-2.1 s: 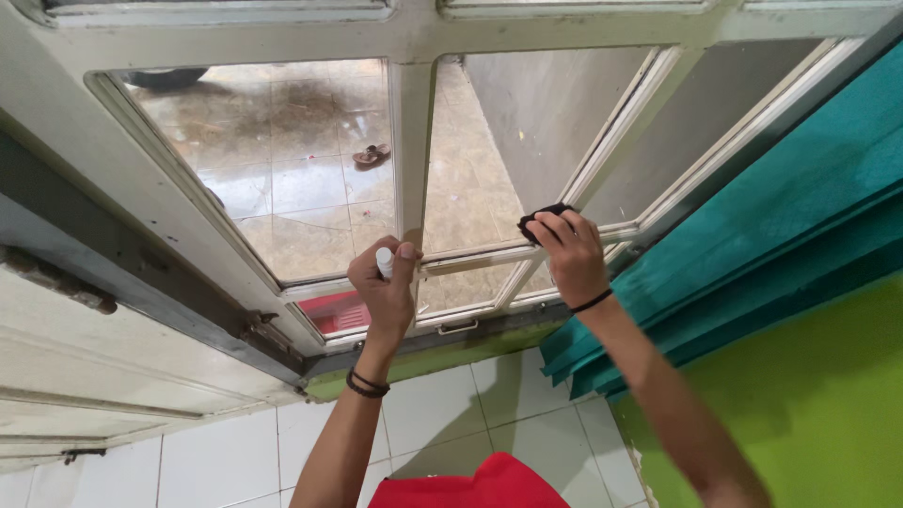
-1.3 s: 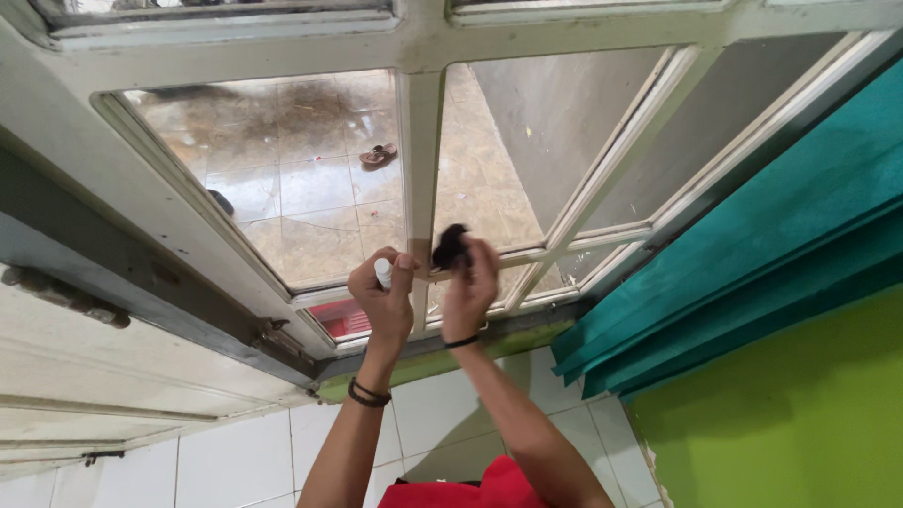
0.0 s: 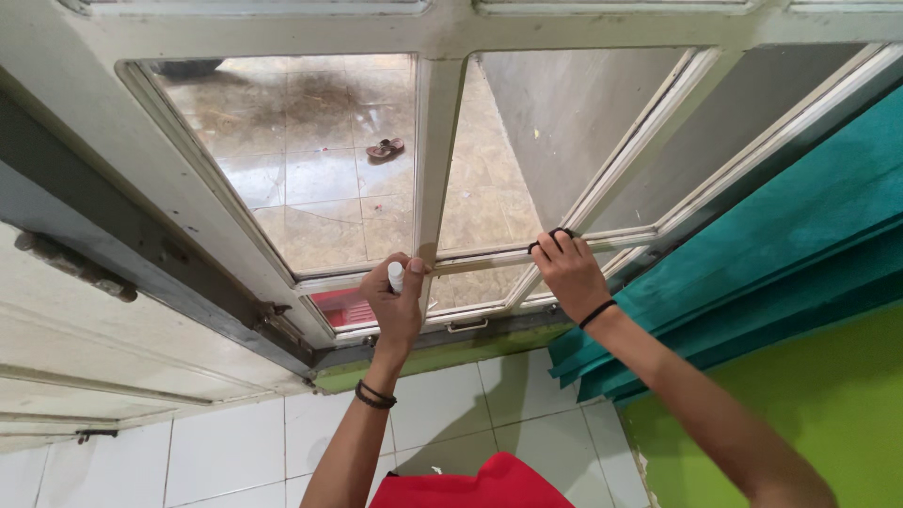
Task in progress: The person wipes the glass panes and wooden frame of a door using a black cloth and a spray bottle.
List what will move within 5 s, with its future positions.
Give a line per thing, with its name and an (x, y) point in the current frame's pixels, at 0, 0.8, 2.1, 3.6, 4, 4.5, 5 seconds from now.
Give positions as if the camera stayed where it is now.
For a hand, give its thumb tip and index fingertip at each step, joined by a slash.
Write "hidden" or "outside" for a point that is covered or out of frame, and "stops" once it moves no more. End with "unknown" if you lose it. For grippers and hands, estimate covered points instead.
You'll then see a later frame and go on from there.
black cloth: (550, 238) (461, 259) (522, 107) (446, 271) (447, 266) (541, 92) (473, 253)
right hand: (547, 258)/(541, 246) (467, 265)/(469, 245) (564, 114)/(553, 95) (442, 294)/(444, 260) (469, 283)/(445, 259) (563, 117)/(551, 88) (492, 262)/(475, 242)

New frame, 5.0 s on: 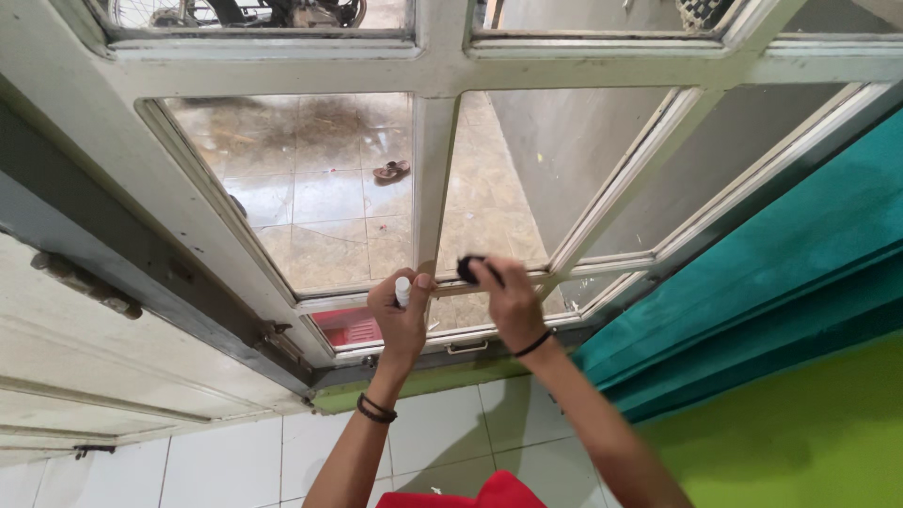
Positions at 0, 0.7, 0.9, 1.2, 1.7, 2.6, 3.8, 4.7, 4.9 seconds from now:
black cloth: (473, 270) (539, 142) (543, 110) (485, 212) (466, 284) (459, 237) (460, 181) (501, 204) (560, 112)
small white spray bottle: (402, 291) (414, 277) (419, 271) (421, 275) (415, 278) (415, 274) (400, 275) (406, 277) (413, 276)
left hand: (424, 273)/(431, 291) (440, 260)/(441, 280) (445, 255)/(448, 273) (445, 259)/(448, 275) (440, 262)/(442, 278) (441, 259)/(445, 274) (424, 256)/(431, 275) (431, 260)/(434, 279) (439, 260)/(442, 279)
right hand: (491, 279)/(474, 259) (564, 165)/(554, 145) (563, 125)/(547, 98) (508, 225)/(490, 203) (483, 296)/(467, 279) (482, 249)/(463, 229) (486, 205)/(465, 175) (523, 213)/(523, 202) (587, 123)/(576, 98)

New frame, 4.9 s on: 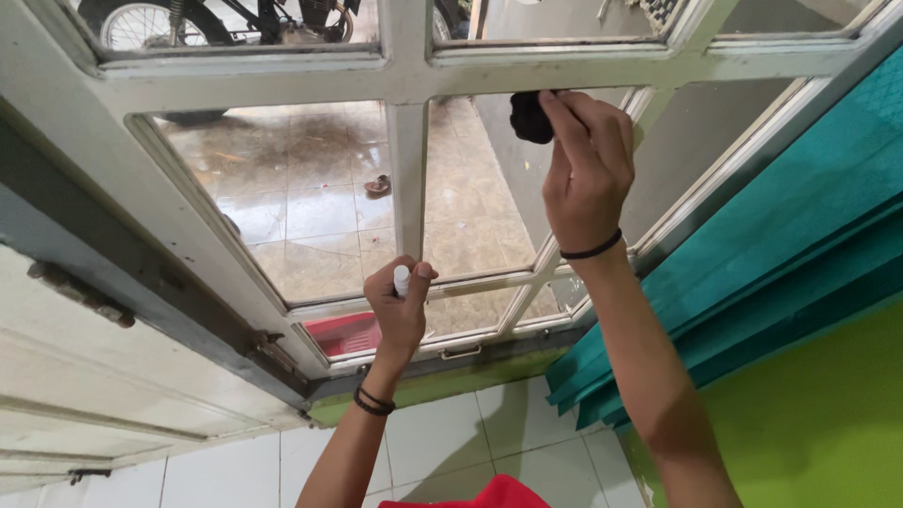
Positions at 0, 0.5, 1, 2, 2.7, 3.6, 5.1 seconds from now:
black cloth: (532, 116) (473, 256) (478, 260) (525, 222) (503, 274) (550, 177) (508, 224)
small white spray bottle: (401, 279) (406, 280) (408, 280) (456, 206) (450, 223) (440, 236) (433, 243)
left hand: (425, 263)/(429, 282) (429, 264)/(434, 280) (432, 265)/(434, 281) (490, 193)/(477, 204) (483, 213)/(469, 220) (472, 227)/(463, 233) (465, 234)/(457, 240)
right hand: (559, 125)/(547, 102) (493, 270)/(474, 250) (498, 268)/(481, 253) (542, 232)/(530, 215) (508, 293)/(501, 271) (569, 192)/(557, 172) (523, 249)/(510, 239)

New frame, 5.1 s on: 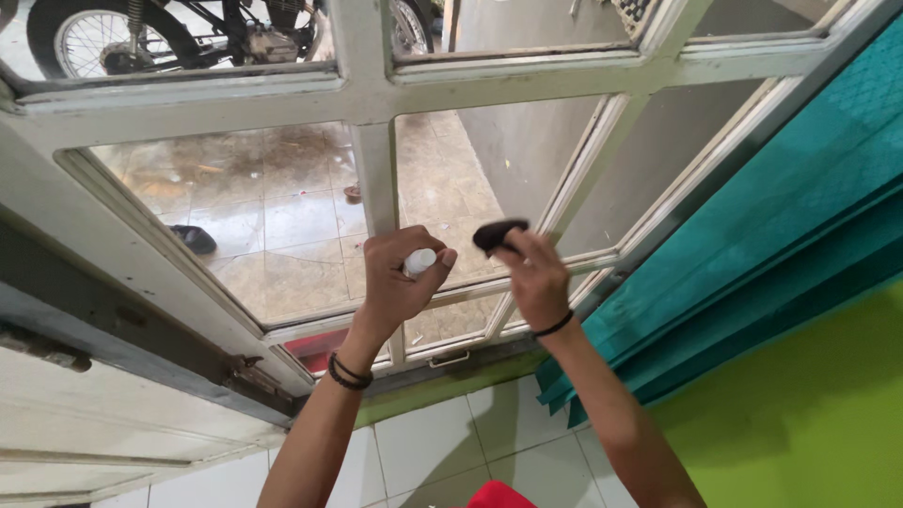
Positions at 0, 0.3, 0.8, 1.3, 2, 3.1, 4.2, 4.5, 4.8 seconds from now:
black cloth: (497, 236) (480, 291) (481, 291) (529, 222) (535, 146) (564, 136) (498, 278) (549, 141) (493, 235)
right hand: (513, 260)/(499, 251) (500, 304)/(481, 297) (490, 304)/(486, 285) (548, 234)/(543, 221) (543, 172)/(555, 119) (589, 140)/(575, 112) (517, 284)/(501, 272) (573, 156)/(561, 130) (509, 244)/(491, 231)

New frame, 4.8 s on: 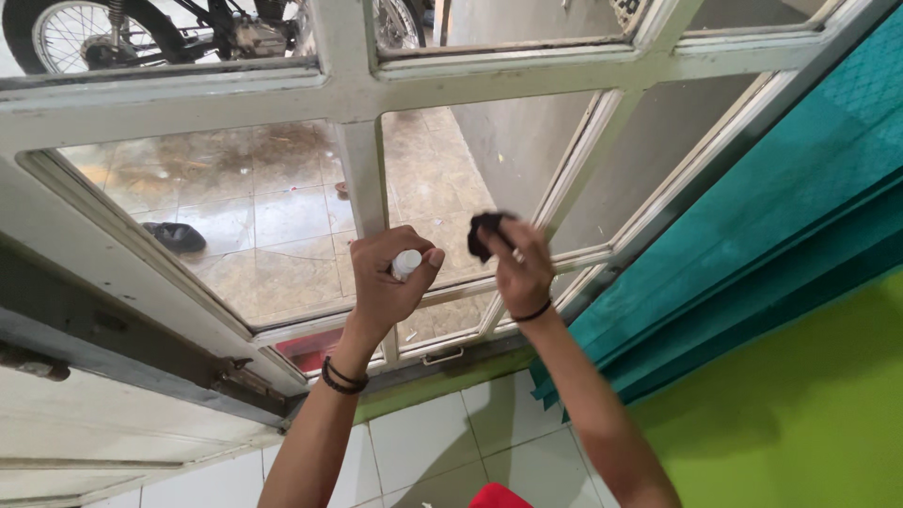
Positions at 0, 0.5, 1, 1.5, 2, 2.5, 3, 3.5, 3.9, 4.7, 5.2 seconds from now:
black cloth: (487, 234) (507, 240) (451, 152) (442, 185) (540, 170) (394, 191) (470, 194) (531, 191) (472, 194) (491, 197) (548, 191)
small white spray bottle: (405, 264) (404, 267) (350, 280) (331, 299) (362, 303) (326, 314) (341, 318) (355, 320) (353, 315) (338, 318) (348, 319)
left hand: (440, 248)/(431, 257) (439, 253)/(430, 261) (378, 266)/(394, 277) (363, 283)/(377, 292) (394, 287)/(405, 297) (358, 298)/(374, 304) (372, 302)/(384, 308) (384, 303)/(398, 312) (382, 297)/(393, 310) (366, 299)/(379, 311) (376, 301)/(387, 317)
right hand: (503, 244)/(485, 230) (520, 246)/(514, 231) (472, 174)/(472, 129) (453, 200)/(430, 192) (559, 176)/(546, 157) (419, 211)/(411, 183) (473, 219)/(456, 207) (549, 196)/(540, 179) (476, 209)/(488, 185) (500, 221)/(484, 213) (552, 212)/(538, 205)

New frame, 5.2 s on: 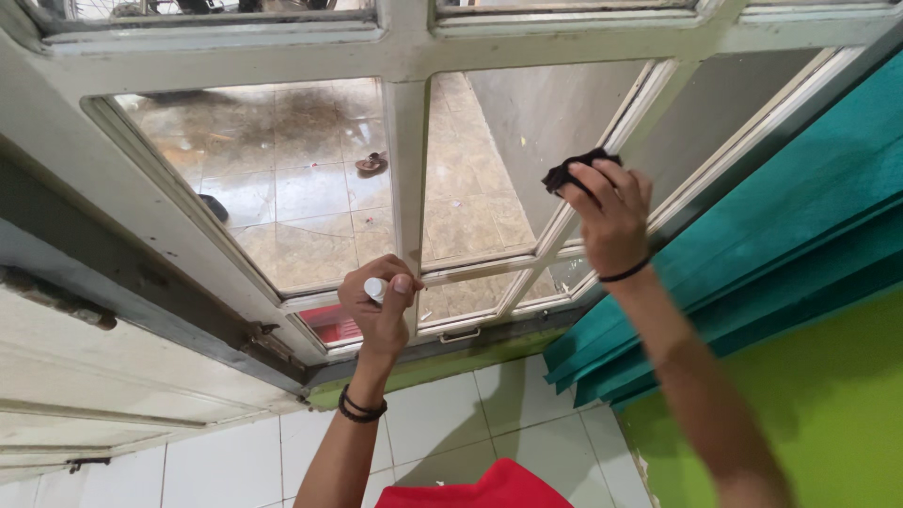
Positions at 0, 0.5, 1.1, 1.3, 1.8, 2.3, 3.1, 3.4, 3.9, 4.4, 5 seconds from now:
black cloth: (576, 171) (532, 196) (435, 230) (469, 232) (551, 211) (519, 223) (422, 236) (426, 244) (468, 296) (478, 304) (455, 310)
small white spray bottle: (375, 289) (363, 295) (358, 300) (364, 301) (386, 299) (399, 293) (383, 287) (374, 289) (475, 332) (504, 321) (485, 336)
left hand: (404, 272)/(412, 290) (390, 278)/(401, 294) (383, 283)/(397, 296) (389, 285)/(400, 299) (411, 284)/(422, 300) (423, 276)/(429, 296) (404, 270)/(410, 290) (393, 272)/(402, 284) (455, 336)/(460, 314) (477, 328)/(466, 319) (448, 316)/(449, 292)
right hand: (579, 192)/(565, 185) (526, 204)/(543, 184) (458, 232)/(445, 213) (481, 243)/(464, 229) (569, 221)/(548, 203) (522, 235)/(535, 209) (419, 248)/(440, 219) (433, 252)/(439, 227) (494, 311)/(471, 283) (484, 319)/(479, 295) (461, 330)/(462, 320)

